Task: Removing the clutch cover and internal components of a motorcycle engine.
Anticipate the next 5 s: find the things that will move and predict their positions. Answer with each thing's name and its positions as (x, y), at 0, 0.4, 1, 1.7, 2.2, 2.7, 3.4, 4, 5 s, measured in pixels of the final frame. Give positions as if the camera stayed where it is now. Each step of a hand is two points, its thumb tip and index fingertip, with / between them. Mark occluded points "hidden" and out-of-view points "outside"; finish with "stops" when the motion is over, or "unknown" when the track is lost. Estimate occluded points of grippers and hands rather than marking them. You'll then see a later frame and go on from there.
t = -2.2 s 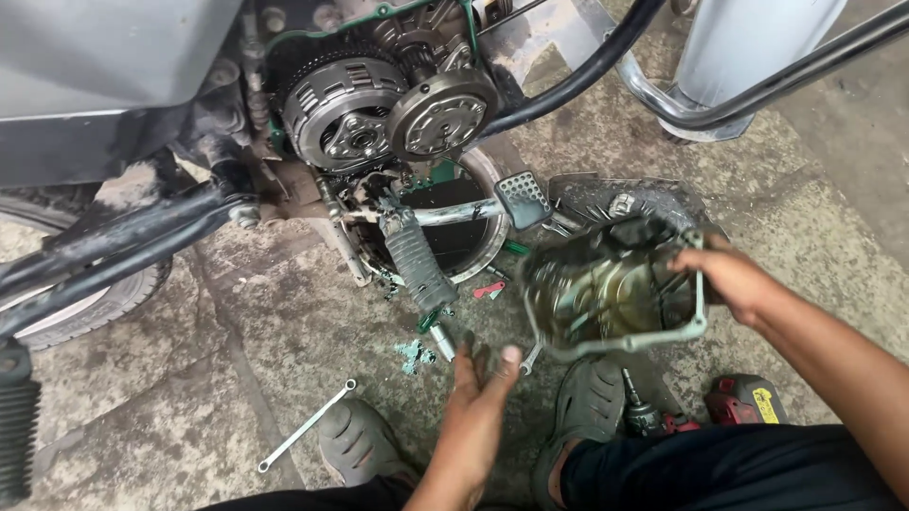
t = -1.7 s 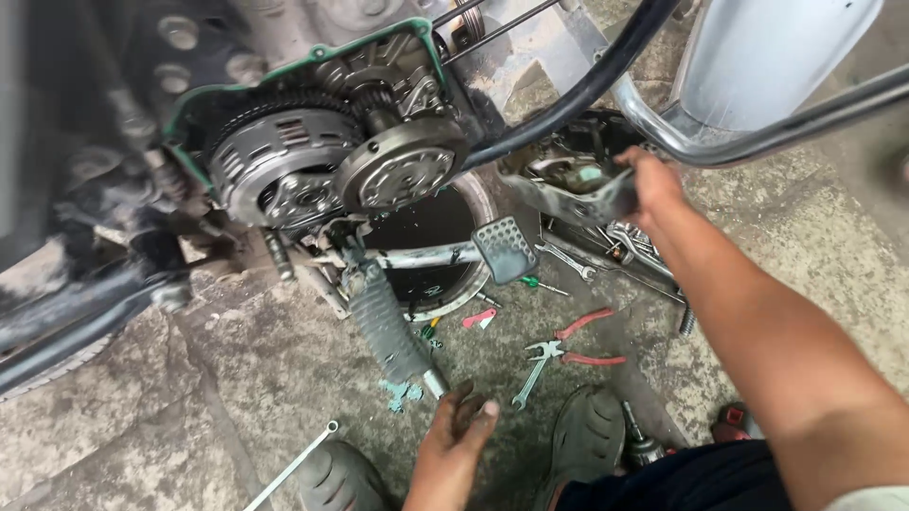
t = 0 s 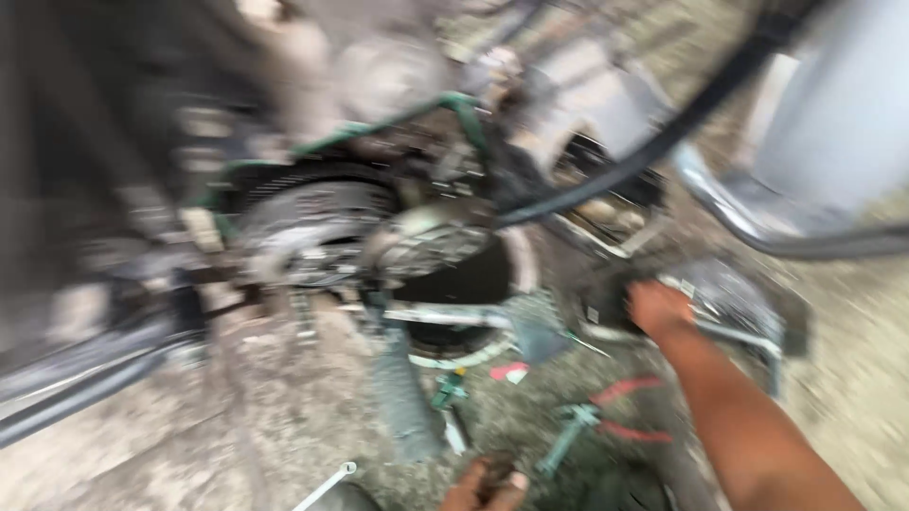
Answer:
small metal pin: hidden hidden hidden hidden hidden hidden (494, 242) (365, 215) (364, 214)
right hand: (631, 304)/(632, 298) (604, 322)/(614, 301) (637, 329)/(634, 323) (702, 321)/(702, 307) (672, 300)/(684, 298) (683, 310)/(700, 307) (524, 284)/(526, 250) (376, 239)/(387, 219) (380, 240)/(371, 229)

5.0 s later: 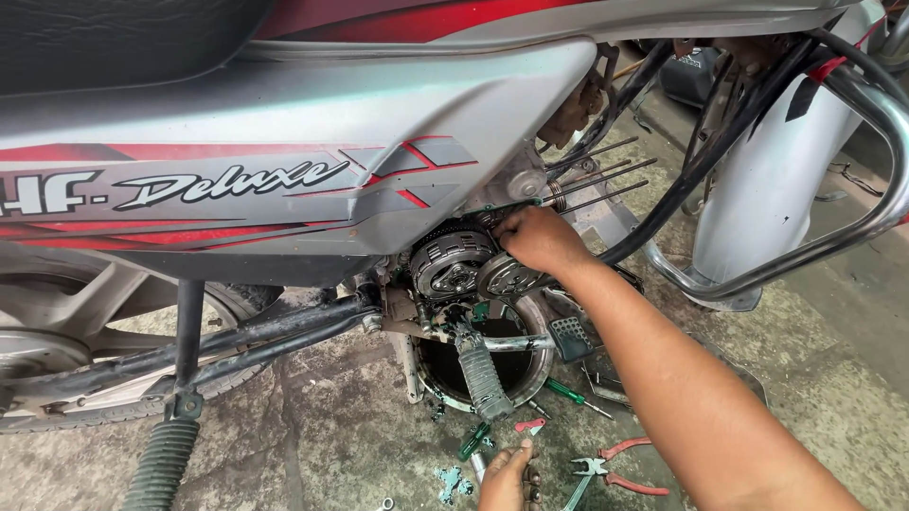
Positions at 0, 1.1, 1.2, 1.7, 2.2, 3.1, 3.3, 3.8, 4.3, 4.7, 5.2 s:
red-handled pliers: (612, 466) (612, 466) (612, 466) (612, 466) (612, 466) (612, 466) (612, 466) (586, 429) (593, 413) (653, 332) (541, 312)
steel screwdriver bit: hidden (496, 348) (500, 347) (531, 279) (514, 268) (503, 255) (496, 250) (494, 252) (498, 256) (502, 261) (506, 268)
left hand: (527, 439)/(530, 452) (487, 334)/(500, 324) (489, 334)/(500, 325) (480, 357)/(480, 349) (487, 365)/(481, 355) (496, 253)/(504, 259) (488, 251)/(498, 255) (484, 249)/(498, 251) (486, 254)/(499, 256) (490, 259)/(503, 255) (493, 267)/(501, 263)
right hand: (504, 240)/(495, 237) (504, 353)/(502, 335) (505, 352)/(503, 334) (534, 290)/(537, 278) (514, 280)/(521, 271) (562, 255)/(574, 248) (651, 276)/(644, 296) (583, 437)/(573, 409) (605, 420)/(607, 409) (637, 357)/(612, 299) (542, 291)/(543, 264)

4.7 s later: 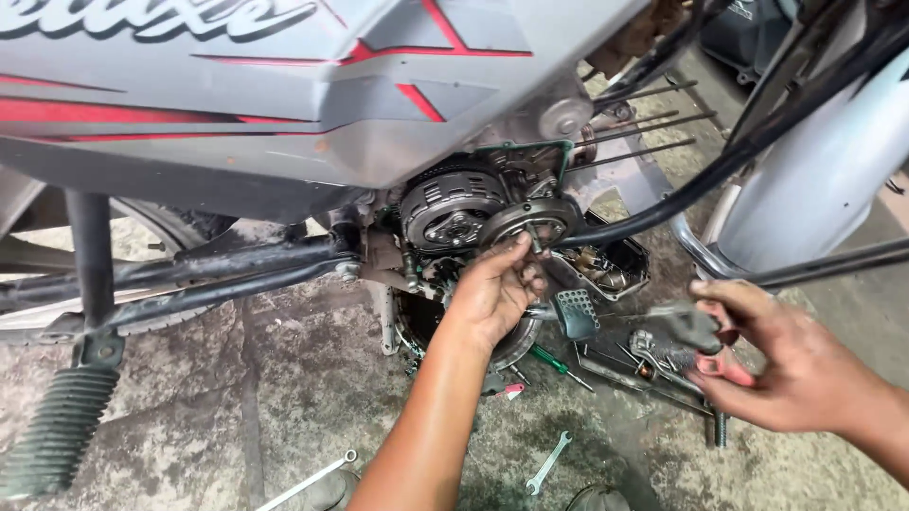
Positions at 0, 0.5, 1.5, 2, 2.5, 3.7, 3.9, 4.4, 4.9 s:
red-handled pliers: (703, 345) (561, 297) (567, 254) (590, 323) (569, 392) (592, 306) (568, 259) (602, 339) (561, 273)
right hand: (687, 378)/(666, 304) (581, 284)/(587, 252) (577, 277)/(598, 250) (584, 300)/(604, 271) (599, 391)/(588, 330) (586, 278)/(606, 255) (578, 267)/(600, 247) (571, 277)/(601, 265) (574, 276)/(596, 251)

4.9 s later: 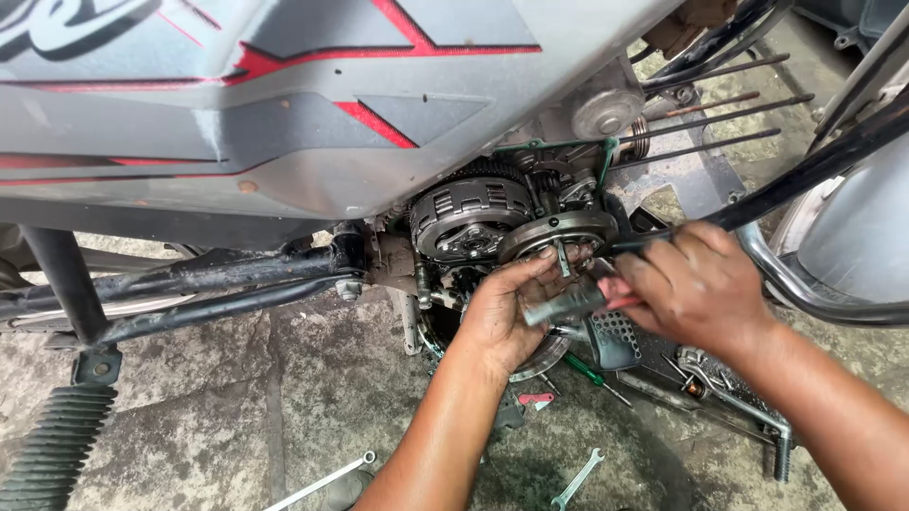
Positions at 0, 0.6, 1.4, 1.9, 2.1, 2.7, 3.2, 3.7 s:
red-handled pliers: (589, 297) (621, 332) (602, 271) (611, 260) (607, 261) (614, 321) (621, 349) (603, 289)
right hand: (608, 291)/(636, 265) (625, 330)/(636, 281) (609, 268)/(647, 240) (627, 264)/(651, 230) (624, 266)/(655, 236) (601, 296)/(647, 265) (593, 293)/(642, 269) (612, 278)/(643, 251)

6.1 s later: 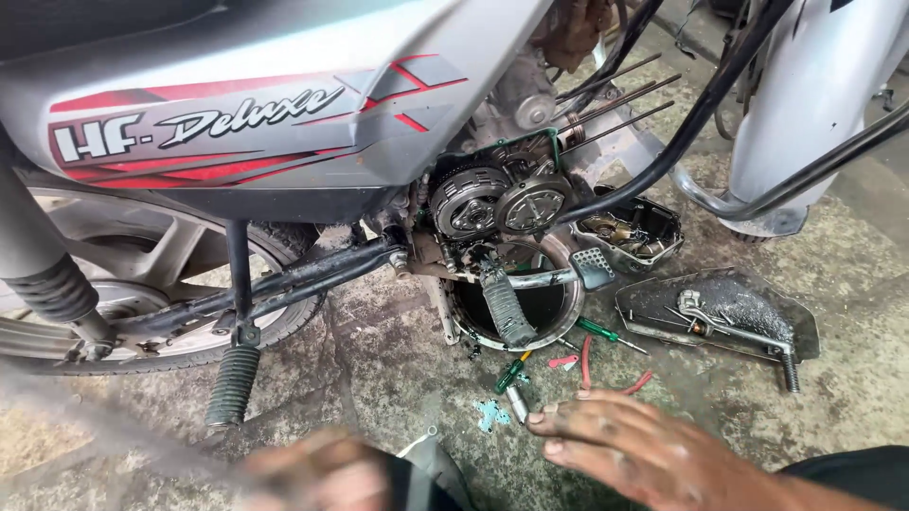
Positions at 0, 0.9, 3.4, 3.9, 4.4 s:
T-handle socket wrench: (156, 454) (623, 332) hidden hidden (596, 330)
left hand: (473, 474)/(424, 426) (607, 289)/(611, 283) unknown
right hand: (600, 490)/(565, 438) (687, 427)/(648, 394) unknown

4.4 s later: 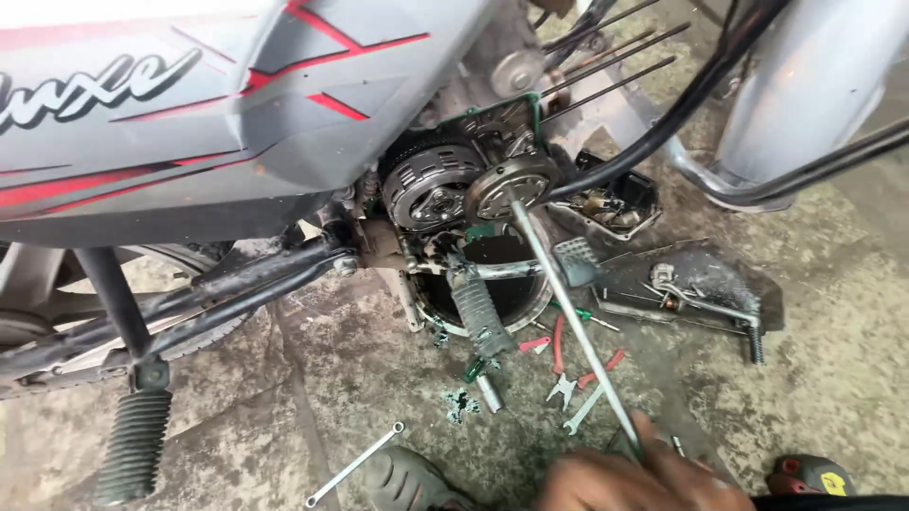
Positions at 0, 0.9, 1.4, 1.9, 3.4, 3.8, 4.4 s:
T-handle socket wrench: (579, 334) (589, 374) (568, 396) (557, 389) (516, 326) (521, 349) (602, 370)
right hand: (637, 453)/(636, 432) outside (642, 495)/(618, 485) (617, 486)/(583, 456) unknown

